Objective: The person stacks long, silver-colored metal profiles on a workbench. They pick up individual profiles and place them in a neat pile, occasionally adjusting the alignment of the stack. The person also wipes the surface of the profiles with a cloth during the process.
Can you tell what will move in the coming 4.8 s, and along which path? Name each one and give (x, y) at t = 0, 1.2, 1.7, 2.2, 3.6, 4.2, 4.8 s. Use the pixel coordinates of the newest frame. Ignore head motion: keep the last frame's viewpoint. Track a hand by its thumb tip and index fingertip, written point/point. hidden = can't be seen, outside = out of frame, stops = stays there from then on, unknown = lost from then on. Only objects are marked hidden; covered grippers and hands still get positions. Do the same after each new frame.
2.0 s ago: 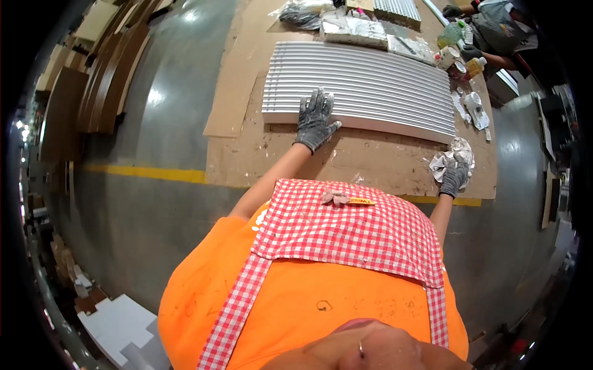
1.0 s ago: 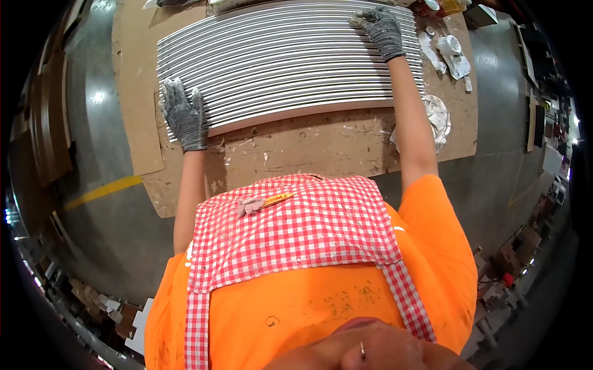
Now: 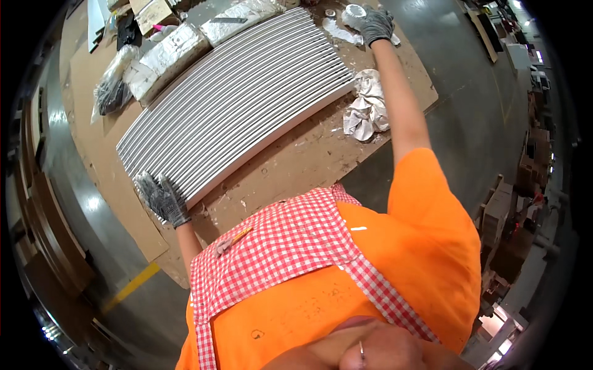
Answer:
thin metal scraper blade: hidden (374, 12) (374, 12) (377, 14) (382, 19) (350, 10) (277, 21)
right hand: (361, 12)/(368, 3) (382, 22)/(378, 18) (390, 12)/(385, 10) (388, 11)/(382, 14) (390, 16)/(384, 18) (368, 14)/(363, 16) (286, 13)/(283, 14)

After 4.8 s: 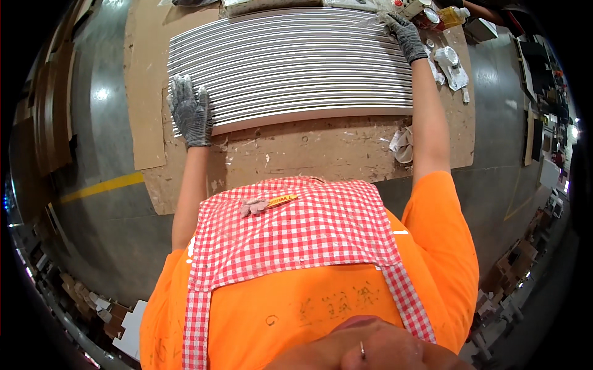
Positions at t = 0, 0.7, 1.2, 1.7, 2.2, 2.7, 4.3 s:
thin metal scraper blade: (374, 19) (375, 19) (372, 24) (370, 24) (376, 17) (349, 20) (435, 14)
right hand: (387, 18)/(382, 16) (391, 18)/(386, 15) (387, 19)/(385, 19) (388, 21)/(383, 19) (389, 17)/(385, 16) (370, 16)/(368, 11) (453, 32)/(452, 32)

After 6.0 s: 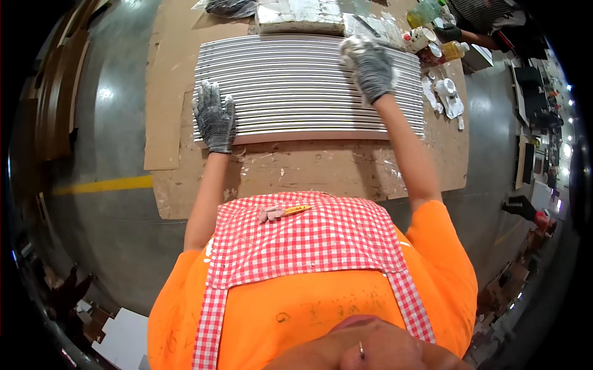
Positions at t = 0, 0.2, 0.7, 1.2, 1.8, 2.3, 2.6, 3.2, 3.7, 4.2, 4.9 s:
crumpled white cloth: (359, 55) (373, 60) (404, 66) (402, 65) (271, 42) (232, 86) (390, 90) (452, 136) stops
bundle of long silver profiles: (313, 120) (313, 120) (313, 120) (313, 120) (313, 120) (313, 120) (313, 120) (313, 120) (341, 104) (331, 104) (338, 100)
left hand: (229, 98)/(213, 84) (228, 97)/(212, 83) (227, 98)/(213, 84) (228, 94)/(214, 82) (181, 130)/(174, 115) (193, 111)/(188, 102) (191, 107)/(185, 99) (197, 95)/(189, 84) (277, 121)/(274, 85) (270, 124)/(259, 95) (273, 119)/(280, 75)
right hand: (350, 61)/(360, 48) (362, 61)/(370, 48) (401, 66)/(408, 60) (406, 54)/(403, 49) (250, 59)/(260, 36) (227, 110)/(211, 94) (378, 98)/(384, 81) (445, 124)/(457, 118) (371, 107)/(380, 77) (358, 118)/(372, 91) (360, 114)/(368, 87)

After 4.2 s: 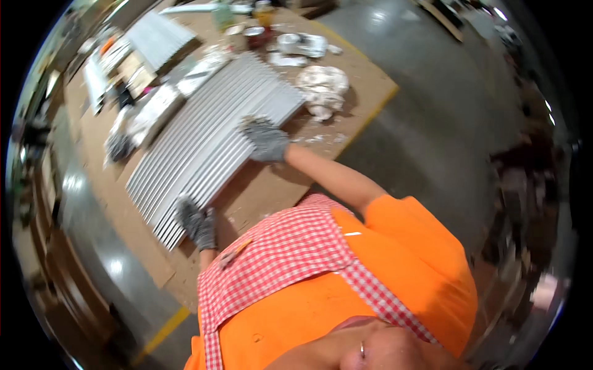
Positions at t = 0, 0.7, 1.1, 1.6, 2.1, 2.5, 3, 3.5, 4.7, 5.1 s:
bundle of long silver profiles: (229, 161) (231, 152) (231, 161) (246, 198) (235, 199) stops
bundle of long silver profiles: (208, 142) (208, 142) (208, 142) (208, 142) (208, 142) (206, 132) (199, 142) (202, 149) (222, 167) (221, 169)
left hand: (209, 209)/(184, 198) (208, 204)/(184, 174) (211, 207)/(190, 182) (236, 232)/(214, 205) (209, 186)/(176, 172) unknown
right hand: (251, 152)/(242, 125) (252, 147)/(240, 124) (256, 150)/(238, 129) (286, 177)/(264, 157) (265, 165)/(251, 129) (246, 123)/(224, 95) (244, 124)/(222, 97) (245, 122)/(222, 105) (249, 138)/(249, 120) (241, 142)/(243, 127)

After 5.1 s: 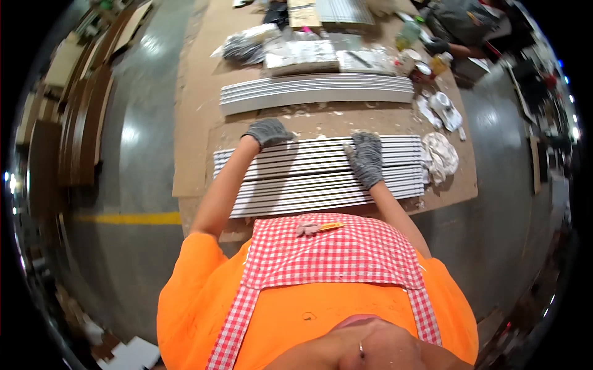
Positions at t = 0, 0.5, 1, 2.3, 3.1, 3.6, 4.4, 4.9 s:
bundle of long silver profiles: (320, 155) (323, 158) (320, 158) (319, 134) stops
bundle of long silver profiles: (319, 87) (321, 86) (321, 90) (272, 79) (145, 128) (172, 108) (262, 99) (294, 88)
left hand: (293, 133)/(284, 133) (285, 102)/(256, 66) (285, 106)/(269, 83) (277, 90)/(266, 69) (144, 114)/(141, 123) (165, 95)/(166, 105) (147, 133)/(155, 120) (191, 98)/(199, 103)
right hand: (346, 146)/(355, 135) (345, 145)/(352, 134) (346, 146)/(353, 135) (354, 134)/(360, 124) (247, 164)/(240, 156) (285, 116)/(282, 108) (388, 82)/(376, 80) (402, 78)/(394, 84)

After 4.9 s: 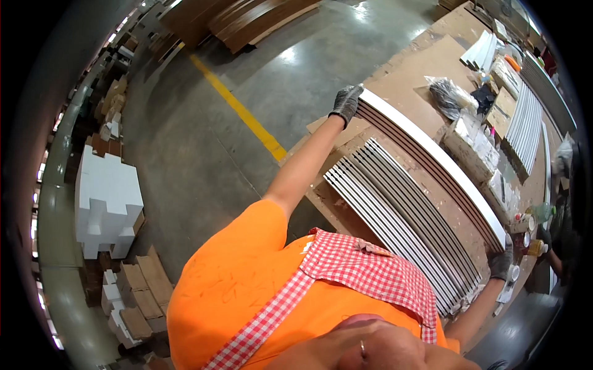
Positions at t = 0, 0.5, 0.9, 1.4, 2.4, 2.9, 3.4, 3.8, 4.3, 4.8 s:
bundle of long silver profiles: (439, 162) (439, 177) (446, 176) (447, 177) (452, 175) (451, 175) (466, 184) stops
left hand: (360, 85)/(362, 95) (383, 101)/(379, 103) (388, 98)/(383, 104) (387, 97)/(371, 97) (395, 123)/(387, 98) (395, 122)/(388, 98) (351, 121)/(354, 113) (297, 137)/(306, 128) (329, 178)/(337, 173) (345, 182)/(352, 176)
right hand: (510, 236)/(500, 233) (495, 236)/(486, 235) (500, 235)/(491, 236) (509, 237)/(499, 245) (492, 248)/(506, 239) (495, 242)/(504, 237) (434, 220)/(441, 217) (438, 220)/(446, 218) (437, 212)/(449, 203) (437, 213)/(450, 204)

